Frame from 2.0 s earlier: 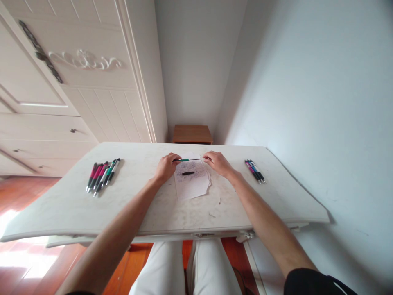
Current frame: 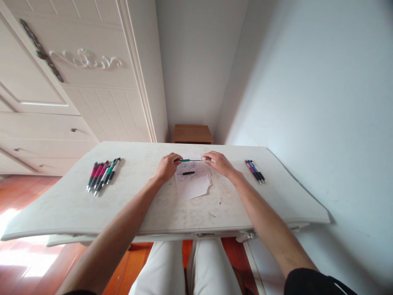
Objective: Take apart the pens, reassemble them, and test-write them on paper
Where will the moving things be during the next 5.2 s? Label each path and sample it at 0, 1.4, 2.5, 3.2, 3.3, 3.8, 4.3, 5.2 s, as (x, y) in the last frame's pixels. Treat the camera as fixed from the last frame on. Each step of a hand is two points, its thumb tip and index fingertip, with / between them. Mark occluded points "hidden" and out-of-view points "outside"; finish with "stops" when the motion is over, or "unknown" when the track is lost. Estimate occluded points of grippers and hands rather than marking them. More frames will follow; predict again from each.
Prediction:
black pen grip section: (189, 173) (189, 173) (189, 173) (187, 173) (187, 173) (204, 157) (205, 156) (198, 160)
left hand: (179, 161)/(183, 160) (185, 167)/(188, 166) (182, 162)/(184, 160) (179, 161)/(182, 159) (180, 160)/(182, 159) (179, 160)/(181, 159) (179, 161)/(182, 160) (184, 163)/(186, 161)
right hand: (206, 161)/(201, 158) (201, 164)/(196, 163) (207, 156)/(205, 149) (192, 173)/(191, 172) (192, 173)/(190, 173) (208, 156)/(207, 156) (209, 157)/(209, 156) (201, 160)/(202, 159)

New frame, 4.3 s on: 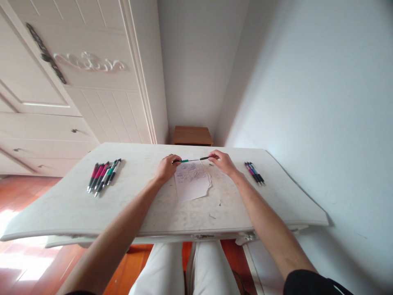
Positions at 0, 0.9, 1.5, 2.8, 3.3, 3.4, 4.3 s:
green pen barrel: (183, 161) (187, 163) (190, 162) (194, 157) stops
black pen grip section: (205, 158) (198, 162) (199, 161) (204, 156) stops
left hand: (179, 162)/(182, 161) (184, 164)/(187, 163) (187, 164)/(187, 161) (187, 158)/(183, 150) (188, 161)/(184, 152) (187, 157)/(184, 153) (187, 158)/(186, 160)
right hand: (209, 159)/(209, 158) (201, 162)/(202, 161) (202, 159)/(202, 163) (207, 152)/(208, 161) stops

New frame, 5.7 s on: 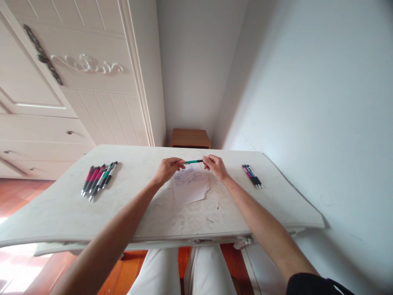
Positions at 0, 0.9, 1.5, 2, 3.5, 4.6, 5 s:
left hand: (185, 161)/(185, 164) (181, 162)/(182, 160) (182, 162)/(181, 160) (181, 161)/(179, 158) (181, 160)/(178, 157) (183, 162)/(179, 160) (182, 160)/(178, 154)
right hand: (203, 157)/(206, 165) (210, 159)/(212, 159) (204, 164)/(205, 165) stops

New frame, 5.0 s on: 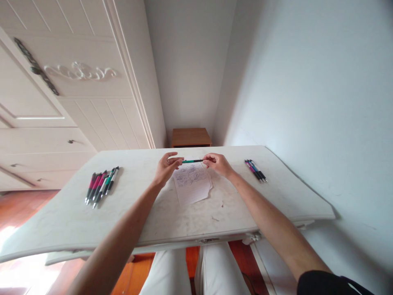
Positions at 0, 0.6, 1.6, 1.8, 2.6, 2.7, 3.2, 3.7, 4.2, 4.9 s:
left hand: (183, 160)/(178, 154) (184, 163)/(179, 155) (183, 162)/(181, 160) (183, 162)/(182, 158) (182, 160)/(180, 158) (182, 162)/(180, 159) (183, 163)/(178, 162) (184, 165)/(181, 168) (180, 156)/(180, 166) (178, 155)/(180, 165)

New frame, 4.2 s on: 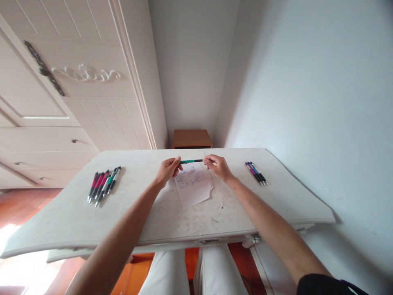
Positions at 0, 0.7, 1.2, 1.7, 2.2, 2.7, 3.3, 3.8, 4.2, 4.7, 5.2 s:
left hand: (181, 157)/(181, 167) (179, 156)/(181, 166) (183, 160)/(182, 155) (184, 163)/(182, 160) (182, 158)/(182, 165) (183, 159)/(182, 157) (184, 163)/(182, 161) (184, 164)/(181, 163) (184, 160)/(182, 156) (187, 164)/(183, 164) (188, 167)/(184, 165)

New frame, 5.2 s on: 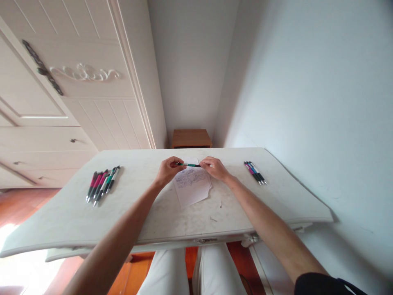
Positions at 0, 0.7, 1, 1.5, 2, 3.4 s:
green pen barrel: (189, 165) (195, 163) (199, 158) (202, 155) (201, 158) (214, 158)
black pen grip section: (198, 166) (195, 178) (198, 173) (198, 168) (196, 170) (207, 173)
left hand: (187, 167)/(183, 164) (192, 164)/(191, 166) (196, 172)/(193, 168) (191, 165)/(189, 164) (181, 161)/(179, 162) (186, 164)/(184, 164)
right hand: (200, 163)/(201, 169) (195, 172)/(195, 150) (198, 166)/(199, 149) (201, 161)/(204, 146) (202, 163)/(203, 146) (218, 150)/(209, 151)

